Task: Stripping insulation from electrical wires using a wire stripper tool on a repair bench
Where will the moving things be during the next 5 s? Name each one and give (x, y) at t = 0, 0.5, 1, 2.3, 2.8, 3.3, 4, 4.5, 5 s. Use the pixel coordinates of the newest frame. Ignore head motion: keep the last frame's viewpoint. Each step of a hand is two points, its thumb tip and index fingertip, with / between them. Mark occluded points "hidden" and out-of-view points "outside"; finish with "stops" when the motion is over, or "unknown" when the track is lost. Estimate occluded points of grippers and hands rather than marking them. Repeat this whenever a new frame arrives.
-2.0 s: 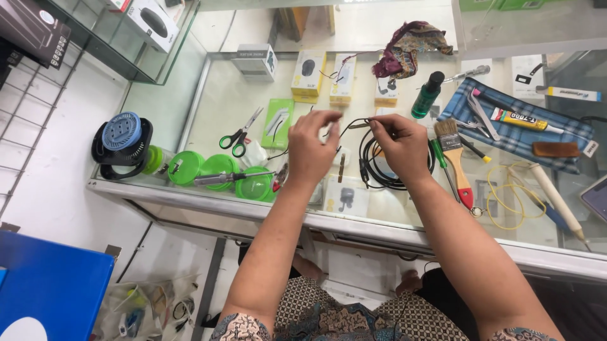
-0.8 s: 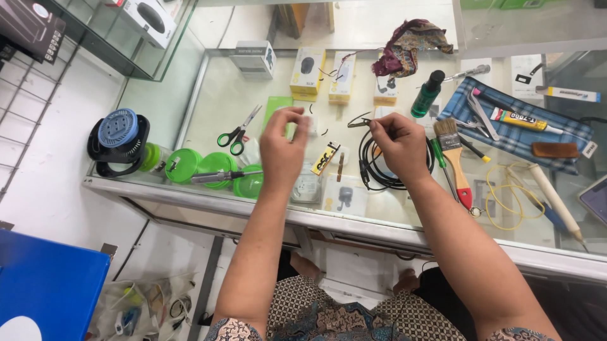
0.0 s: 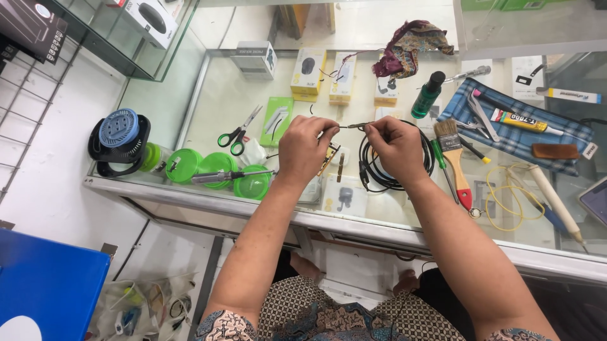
yellow printed lighter: (329, 156) (329, 156) (329, 156) (329, 156) (329, 156) (329, 156) (323, 147) (325, 168) (328, 161)
black wire insulation piece: (341, 127) (329, 127) (271, 117) stops
left hand: (337, 129)/(335, 126) (326, 127)/(325, 127) (269, 120)/(268, 118) (289, 140)/(288, 136) (290, 156)/(295, 145) (297, 144)/(301, 138) (322, 160)/(318, 144) (342, 153)/(335, 138) (343, 149)/(345, 145)
right hand: (370, 127)/(368, 130) (366, 131)/(364, 133) (373, 125)/(372, 127) (373, 125)/(370, 122) (368, 130)/(368, 126) (366, 133)/(359, 128) (369, 127)/(367, 125) (361, 133)/(360, 118) (363, 138)/(356, 129)

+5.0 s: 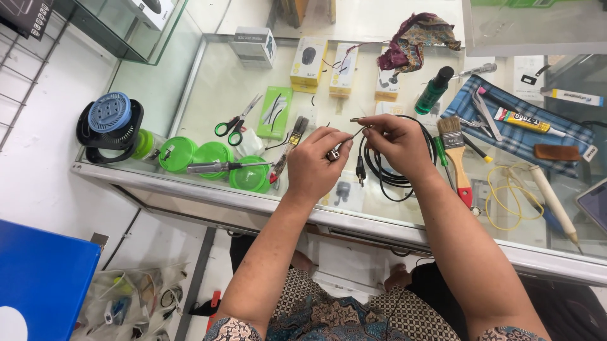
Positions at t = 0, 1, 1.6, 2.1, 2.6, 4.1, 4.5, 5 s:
yellow printed lighter: (333, 154) (342, 134) (348, 134) stops
left hand: (349, 142)/(351, 138) (347, 136)/(351, 120) (351, 114)/(357, 141) stops
right hand: (368, 132)/(361, 122) (382, 117)/(381, 115) (373, 123)/(373, 122) (371, 124)/(370, 122) (370, 125)/(368, 122) (372, 124)/(370, 121) stops

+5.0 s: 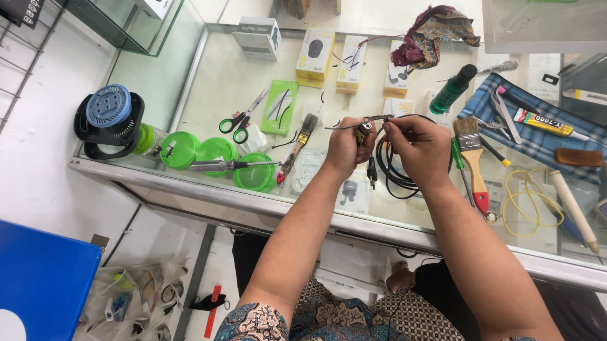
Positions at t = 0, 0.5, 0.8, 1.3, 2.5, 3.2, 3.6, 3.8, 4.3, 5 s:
yellow printed lighter: (362, 133) (361, 133) (361, 133) (361, 134) (364, 132) (320, 123) (353, 183) (353, 191) stops
left hand: (363, 115)/(370, 143) (361, 115)/(368, 143) (360, 115)/(368, 143) (361, 116)/(368, 143) (367, 116)/(373, 143) (304, 107)/(313, 101) (337, 170)/(341, 165) (337, 153)/(340, 145) (374, 129)/(377, 115) (318, 125)/(277, 67)

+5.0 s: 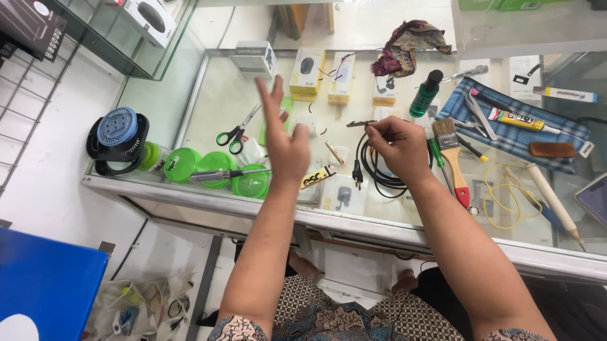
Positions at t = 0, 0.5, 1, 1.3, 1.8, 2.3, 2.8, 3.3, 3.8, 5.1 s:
black wire insulation piece: hidden hidden (344, 135) (336, 134) (326, 133) (277, 121) (260, 131) stops
left hand: (299, 130)/(257, 80) (359, 131)/(357, 123) (347, 142)/(350, 139) (329, 138)/(328, 135) (317, 137)/(317, 134) (270, 128)/(270, 123) (284, 139)/(289, 137) (342, 135)/(345, 126) (331, 146)/(332, 146) (340, 138)/(342, 137)
right hand: (371, 129)/(370, 127) (369, 128)/(369, 126) (370, 129)/(370, 127) (368, 133)/(368, 132) (365, 135)/(366, 134) (373, 130)/(372, 128) (366, 134)/(390, 96) (358, 142)/(360, 125) (359, 141)/(352, 132) (357, 143)/(356, 137)

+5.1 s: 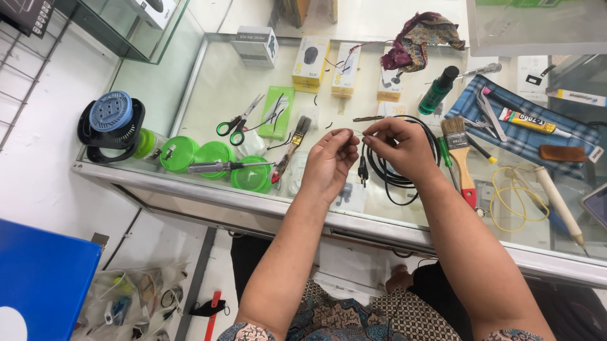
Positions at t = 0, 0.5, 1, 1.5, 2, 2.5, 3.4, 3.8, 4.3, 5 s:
left hand: (347, 132)/(350, 131) (348, 133)/(349, 132) (352, 135)/(352, 135) (342, 142)/(346, 135) (353, 144)/(363, 154) (348, 147)/(354, 142) (358, 150)/(362, 154) (335, 135)/(352, 155) (343, 149)/(351, 147) (354, 151)/(358, 160)

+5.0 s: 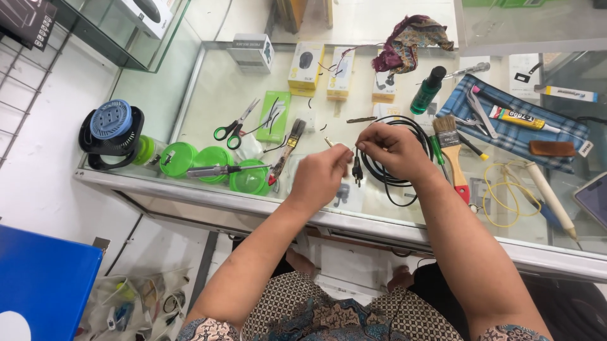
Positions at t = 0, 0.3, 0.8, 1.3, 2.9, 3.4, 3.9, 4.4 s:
left hand: (349, 153)/(353, 162) (341, 152)/(342, 157) (348, 147)/(350, 159) (334, 148)/(333, 141) (340, 152)/(345, 150) (336, 140)/(354, 168) (338, 152)/(341, 149) (343, 143)/(353, 167)

